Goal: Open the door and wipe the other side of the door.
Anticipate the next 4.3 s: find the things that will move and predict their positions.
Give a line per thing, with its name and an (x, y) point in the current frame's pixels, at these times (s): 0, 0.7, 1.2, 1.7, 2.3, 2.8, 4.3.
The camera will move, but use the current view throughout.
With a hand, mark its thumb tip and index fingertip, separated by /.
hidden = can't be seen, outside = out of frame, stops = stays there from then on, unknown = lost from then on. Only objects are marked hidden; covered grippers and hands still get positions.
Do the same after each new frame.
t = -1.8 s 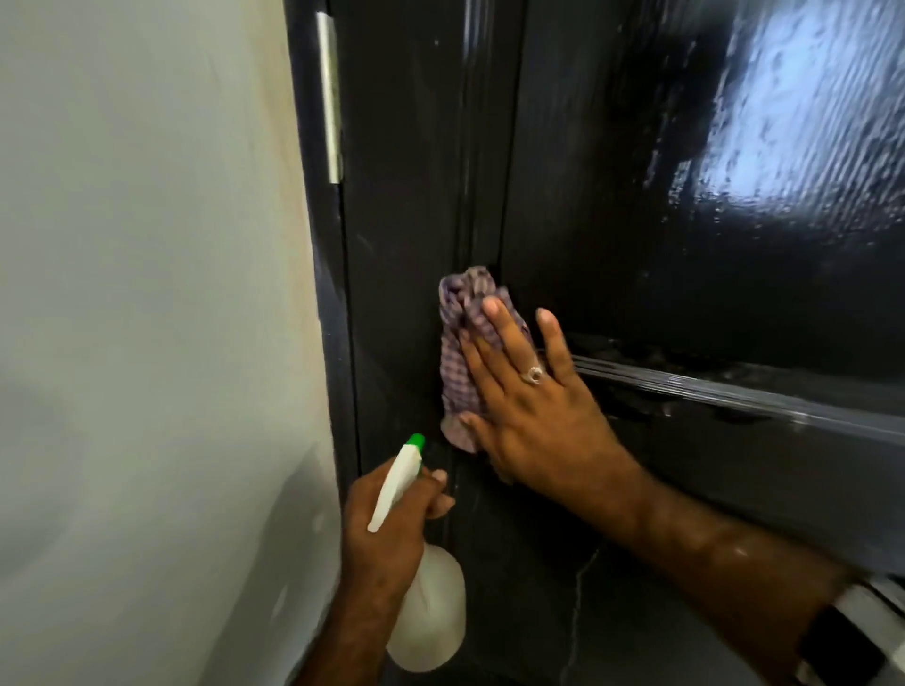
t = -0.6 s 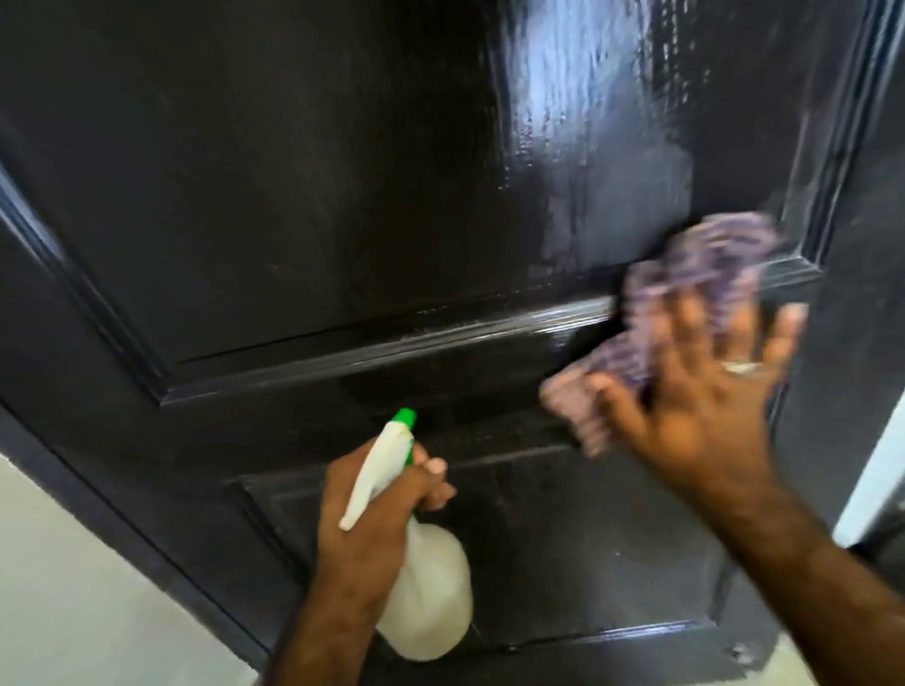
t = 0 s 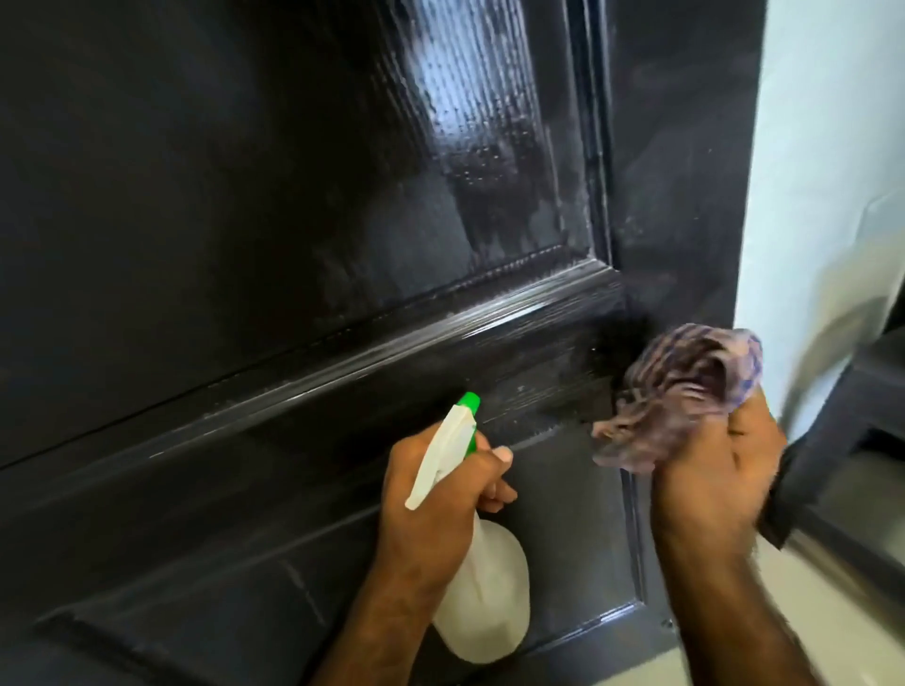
white spray bottle with green nozzle: (471, 545) outside outside outside outside outside outside
purple checked cloth: (682, 389) (603, 590) outside outside outside (522, 684) (566, 465)
left hand: (506, 450)/(501, 473) (547, 647)/(503, 625) outside outside outside outside (318, 649)/(331, 670)
right hand: (700, 365)/(671, 372) (630, 564)/(565, 550) (641, 678)/(569, 653) outside outside (554, 652)/(484, 672) (553, 459)/(557, 450)

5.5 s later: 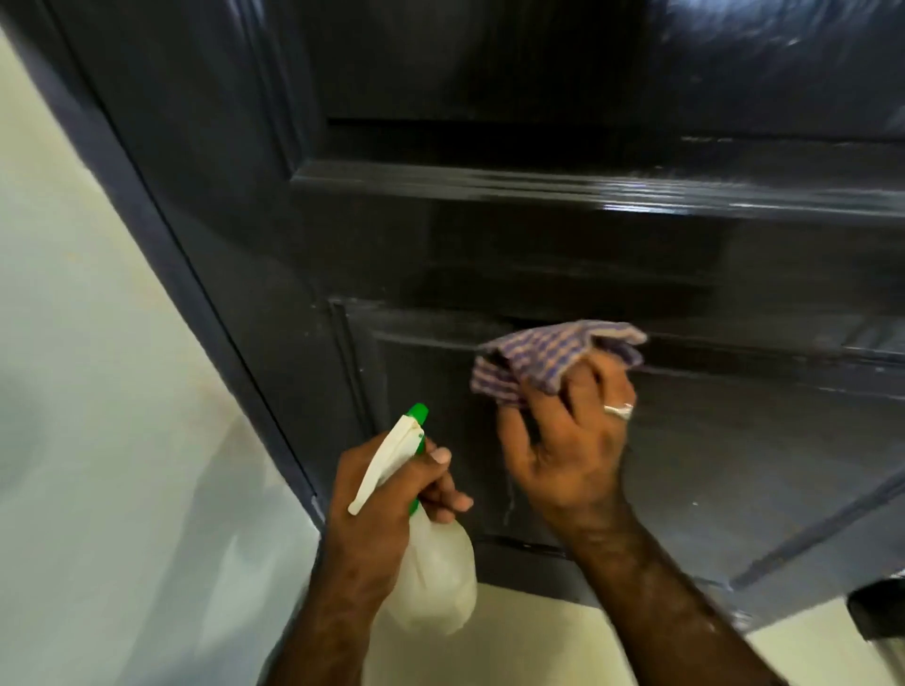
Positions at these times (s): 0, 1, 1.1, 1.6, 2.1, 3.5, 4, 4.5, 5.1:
white spray bottle with green nozzle: (420, 530) (267, 522) (263, 517) (264, 490) (265, 509) (368, 631) (367, 635) (366, 631) (370, 640)
purple checked cloth: (554, 358) (280, 337) (301, 371) (308, 377) (270, 383) (378, 491) (399, 556) (376, 559) (458, 563)
left hand: (444, 450)/(446, 461) (273, 441)/(283, 440) (264, 437)/(281, 437) (260, 420)/(252, 416) (269, 452)/(255, 447) (373, 597)/(375, 606) (376, 611)/(372, 610) (374, 609)/(373, 617) (386, 616)/(385, 620)
right hand: (520, 394)/(528, 363) (328, 398)/(281, 350) (344, 402)/(306, 356) (362, 422)/(309, 375) (361, 447)/(315, 411) (402, 521)/(365, 487) (432, 593)/(400, 573) (405, 559)/(387, 548) (494, 578)/(475, 558)

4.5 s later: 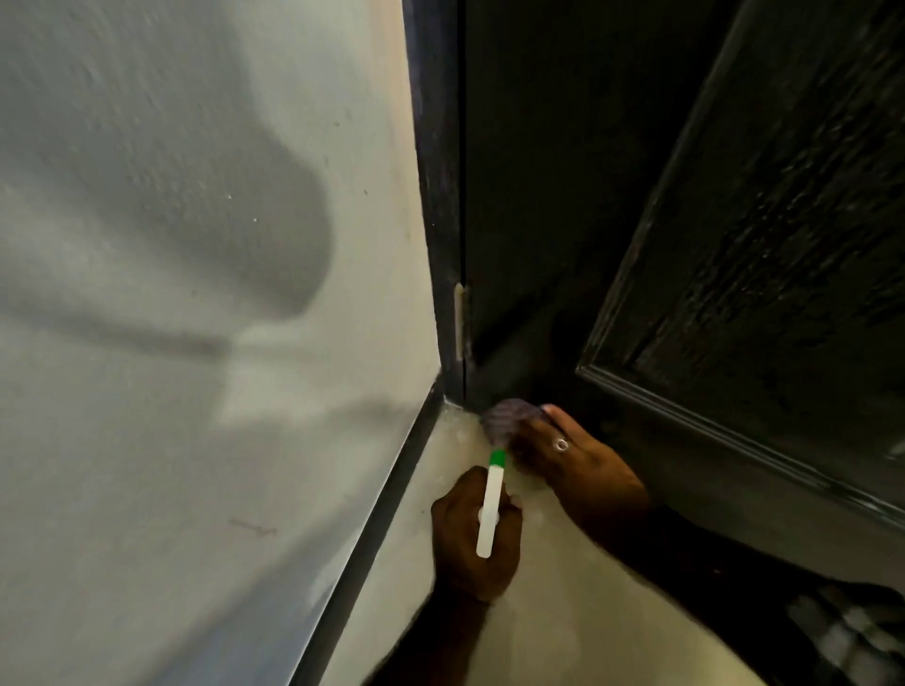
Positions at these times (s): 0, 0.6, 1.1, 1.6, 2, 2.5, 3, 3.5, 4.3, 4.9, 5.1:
white spray bottle with green nozzle: (489, 516) (495, 532) (532, 583) (568, 600) (729, 634) (824, 640) (865, 645) (901, 628) (844, 602) (864, 621) (805, 600)
purple checked cloth: (515, 424) (650, 477) (796, 622) (871, 623) (841, 612) outside outside outside outside outside outside
left hand: (507, 491)/(502, 501) (527, 509)/(521, 513) (559, 567)/(547, 551) (607, 588)/(584, 568) (763, 646)/(748, 647) (877, 664)/(866, 651) outside/(889, 606) outside/(880, 582) outside/(850, 563) outside/(901, 615) (856, 623)/(857, 610)
right hand: (562, 440)/(534, 415) (722, 523)/(683, 480) (823, 637)/(812, 613) outside/(880, 589) (904, 654)/(848, 597) outside outside outside outside outside outside

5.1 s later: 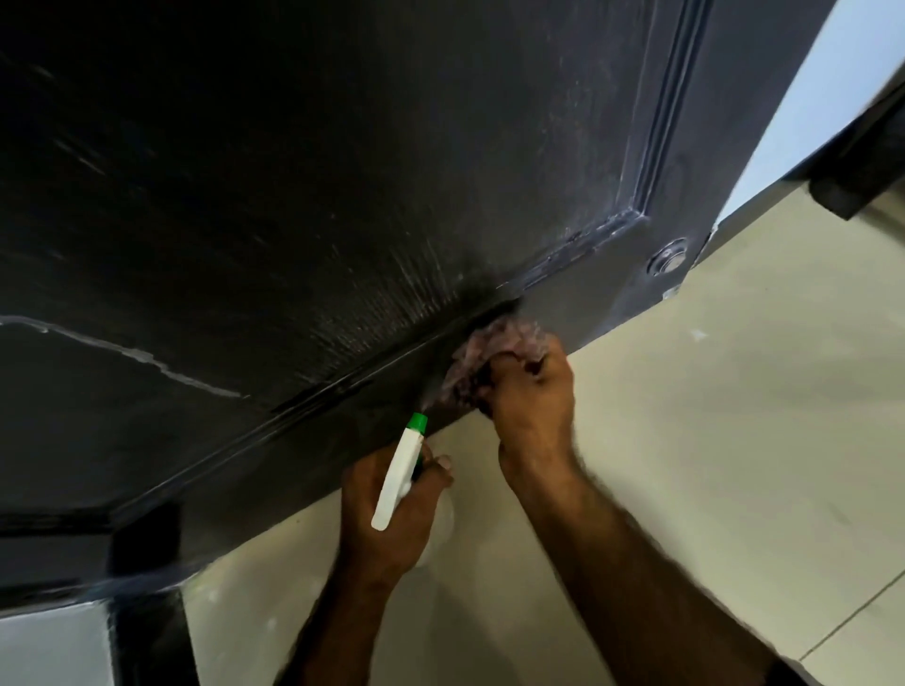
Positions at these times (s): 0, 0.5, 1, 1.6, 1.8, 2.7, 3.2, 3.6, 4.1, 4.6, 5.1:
white spray bottle with green nozzle: (410, 492) (388, 516) (359, 530) (323, 584) (310, 601) (277, 643) (282, 629) (275, 637) (354, 563) (507, 389) (501, 366)
purple checked cloth: (492, 356) (434, 338) (380, 398) (367, 447) (372, 446) (148, 530) (264, 454) (296, 447) (504, 348) (619, 352) (637, 176)
dark panelled door: (346, 205) (346, 205) (346, 205) (346, 205) (346, 205) (346, 205) (346, 205) (199, 209) (157, 117) (260, 73) (289, 80)
left hand: (454, 462)/(438, 461) (434, 476)/(414, 486) (397, 504)/(382, 515) (357, 543)/(346, 535) (339, 561)/(332, 559) (304, 600)/(286, 588) (307, 594)/(293, 588) (310, 595)/(291, 589) (392, 507)/(378, 527) (553, 326)/(520, 349) (552, 294)/(529, 305)
right hand: (501, 346)/(501, 333) (434, 356)/(439, 335) (382, 414)/(386, 392) (371, 461)/(364, 452) (362, 467)/(363, 457) (205, 526)/(158, 521) (282, 490)/(247, 468) (335, 437)/(289, 432) (551, 354)/(539, 326) (651, 363)/(651, 329) (607, 224)/(637, 181)

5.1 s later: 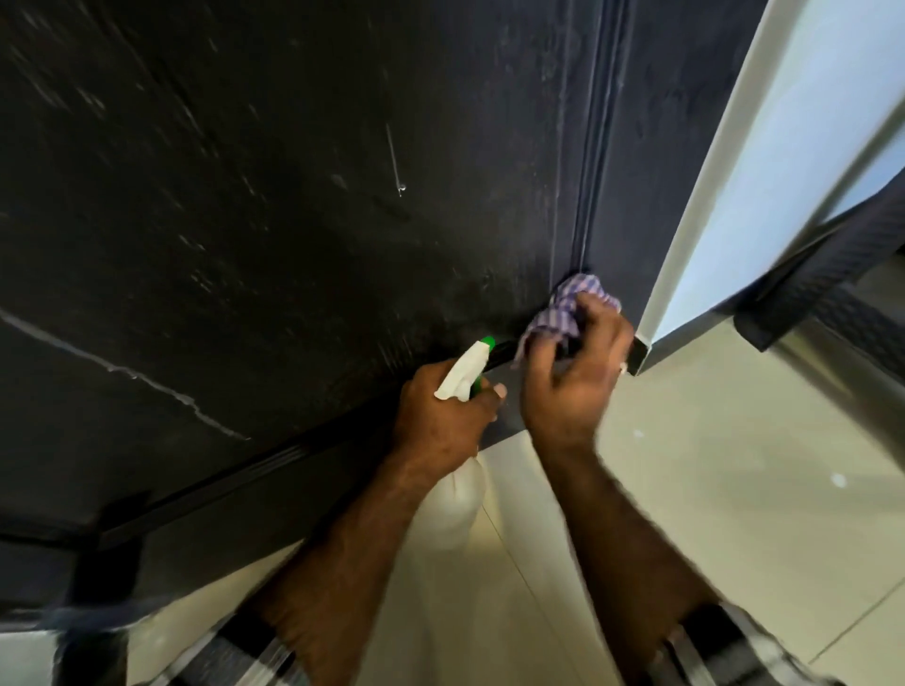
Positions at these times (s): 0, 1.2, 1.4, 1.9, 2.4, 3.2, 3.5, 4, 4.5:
white spray bottle with green nozzle: (455, 446) outside outside (425, 451) (446, 401) (441, 127) outside hidden hidden
purple checked cloth: (568, 314) (62, 554) (230, 491) (582, 303) (558, 351) (744, 107) outside hidden hidden
dark panelled door: (325, 219) (210, 229) (213, 220) (323, 217) outside outside outside outside outside
left hand: (501, 392)/(482, 399) (21, 665)/(14, 662) (128, 590)/(109, 587) (475, 397)/(457, 396) (512, 342)/(485, 342) outside outside unknown
right hand: (545, 346)/(569, 316) (93, 536)/(109, 520) (255, 470)/(258, 457) (598, 285)/(600, 271) (572, 358)/(569, 336) (817, 22)/(743, 40) outside unknown

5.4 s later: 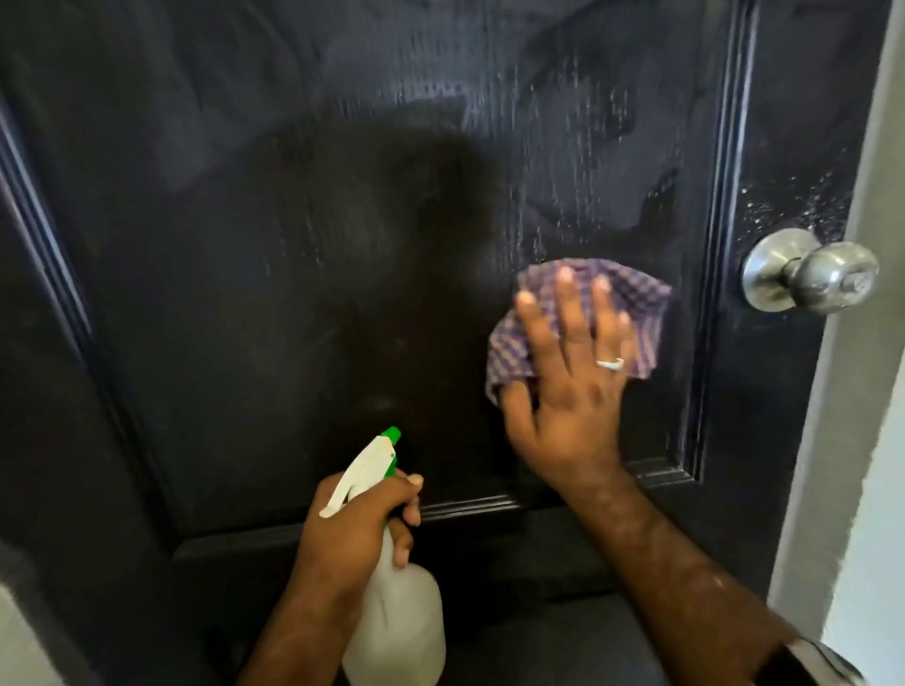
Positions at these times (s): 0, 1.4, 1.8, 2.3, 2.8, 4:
white spray bottle with green nozzle: (387, 573) outside outside outside (526, 658) (590, 587)
purple checked cloth: (577, 322) (346, 566) (232, 562) (462, 538) (730, 523) (719, 477)
left hand: (409, 480)/(409, 489) (207, 667)/(182, 657) outside (364, 632)/(357, 639) (552, 592)/(532, 570) (626, 514)/(619, 525)
right hand: (500, 382)/(506, 308) (370, 619)/(310, 583) (231, 621)/(173, 584) (448, 581)/(418, 535) (671, 543)/(734, 501) (672, 510)/(698, 447)

